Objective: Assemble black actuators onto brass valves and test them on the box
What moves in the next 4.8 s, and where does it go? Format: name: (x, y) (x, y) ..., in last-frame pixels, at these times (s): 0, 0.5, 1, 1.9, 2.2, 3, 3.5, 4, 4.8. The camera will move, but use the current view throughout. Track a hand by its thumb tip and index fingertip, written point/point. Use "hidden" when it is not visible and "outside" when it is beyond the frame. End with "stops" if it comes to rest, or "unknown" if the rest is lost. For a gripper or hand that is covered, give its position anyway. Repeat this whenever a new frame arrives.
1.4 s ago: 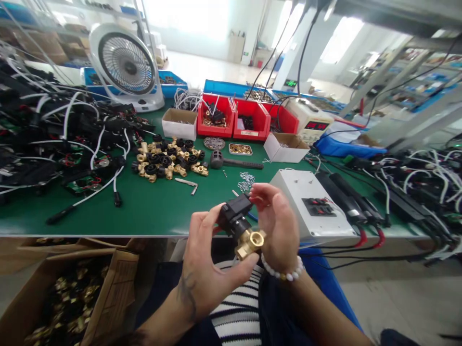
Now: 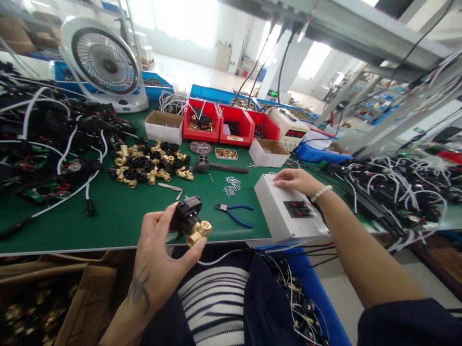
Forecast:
left hand: (199, 235)/(180, 203) (202, 224)/(196, 202) (193, 218)/(195, 214) (238, 253)/(246, 258) (236, 251)/(244, 256) (235, 252)/(245, 262) (234, 251)/(244, 263) (232, 252)/(245, 262) (235, 252)/(242, 264)
right hand: (276, 181)/(274, 185) (219, 192)/(221, 189) (219, 201)/(216, 191) (257, 253)/(265, 232) (256, 254)/(264, 234) (252, 252)/(264, 234) (252, 255)/(266, 236) (251, 255)/(263, 237) (252, 251)/(260, 233)

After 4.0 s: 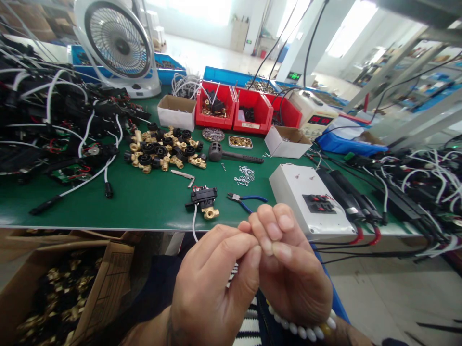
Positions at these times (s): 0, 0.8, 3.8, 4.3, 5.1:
right hand: (276, 251)/(291, 232) (277, 246)/(286, 227) (308, 154)/(311, 152) (326, 142)/(331, 141) (273, 213)/(260, 206)

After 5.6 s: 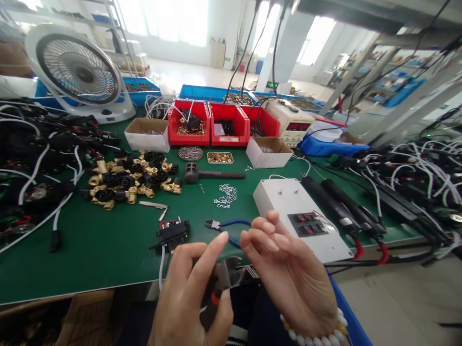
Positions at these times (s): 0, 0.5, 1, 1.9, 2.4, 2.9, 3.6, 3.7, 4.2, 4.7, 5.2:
cutting pliers with black and orange handles: (222, 284) (241, 287) (239, 286) (238, 284) (234, 285) (243, 312) (238, 287) (238, 287) (240, 290) stops
left hand: (215, 276)/(225, 235) (221, 281)/(240, 238) (219, 280)/(239, 239) (214, 280)/(238, 241) (220, 280)/(233, 250) (226, 294)/(242, 269) (219, 283)/(234, 243) (221, 284)/(234, 243) (226, 288)/(234, 245) (227, 290)/(238, 250) (222, 288)/(233, 246)
right hand: (278, 235)/(275, 213) (287, 250)/(291, 226) (286, 254)/(291, 230) (285, 256)/(286, 234) (281, 257)/(284, 234) (280, 246)/(285, 226) (285, 253)/(289, 233) (285, 254)/(291, 234) (283, 256)/(291, 238) (286, 260)/(293, 239) (282, 262)/(293, 244)

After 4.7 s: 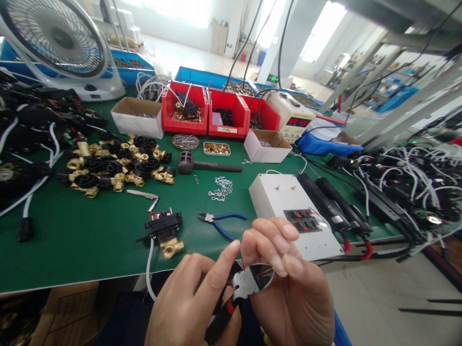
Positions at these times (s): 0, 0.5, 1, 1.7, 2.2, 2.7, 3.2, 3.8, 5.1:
cutting pliers with black and orange handles: (237, 289) (235, 288) (232, 289) (236, 288) (239, 287) (238, 290) (236, 290) (237, 291) (216, 296)
left hand: (220, 286)/(234, 246) (215, 284)/(229, 242) (210, 283)/(228, 247) (215, 283)/(231, 239) (217, 281)/(230, 237) (211, 283)/(233, 240) (212, 286)/(234, 241) (212, 284)/(230, 246) (227, 276)/(232, 283)
right hand: (292, 261)/(299, 237) (287, 263)/(300, 243) (284, 263)/(295, 244) (286, 256)/(292, 233) (287, 257)/(291, 232) (292, 264)/(293, 237) (286, 267)/(294, 244) (288, 270)/(294, 247) (256, 263)/(265, 238)

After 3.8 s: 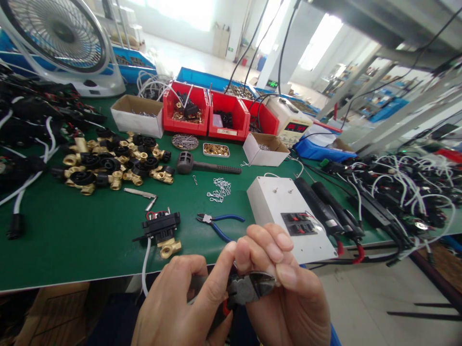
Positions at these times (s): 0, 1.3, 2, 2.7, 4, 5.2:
cutting pliers with black and orange handles: (235, 292) (215, 296) (218, 291) (214, 293) (211, 287) (234, 282)
left hand: (209, 284)/(229, 247) (226, 276)/(232, 283) (227, 268)/(231, 277) (222, 274)/(229, 273) (217, 273)/(227, 280) (223, 279)/(225, 257)
right hand: (287, 270)/(293, 248) (256, 264)/(264, 240) (249, 270)/(256, 250) (250, 264)/(257, 240) (244, 271)/(250, 243) (272, 254)/(275, 231)

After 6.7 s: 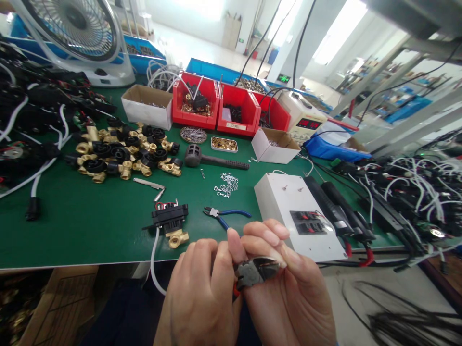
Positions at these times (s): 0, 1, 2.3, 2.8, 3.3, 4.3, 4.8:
cutting pliers with black and orange handles: (245, 276) (241, 271) (240, 274) (241, 275) (239, 274) (235, 278) (243, 287)
left hand: (220, 267)/(230, 246) (218, 264)/(231, 251) (222, 273)/(233, 246) (222, 271)/(232, 247) (218, 270)/(230, 248) (215, 272)/(227, 252) (213, 280)/(234, 257)
right hand: (291, 250)/(288, 233) (286, 245)/(286, 232) (286, 240)/(291, 227) (288, 245)/(295, 231) (289, 248)/(296, 233) (284, 253)/(288, 235) (273, 247)/(280, 228)

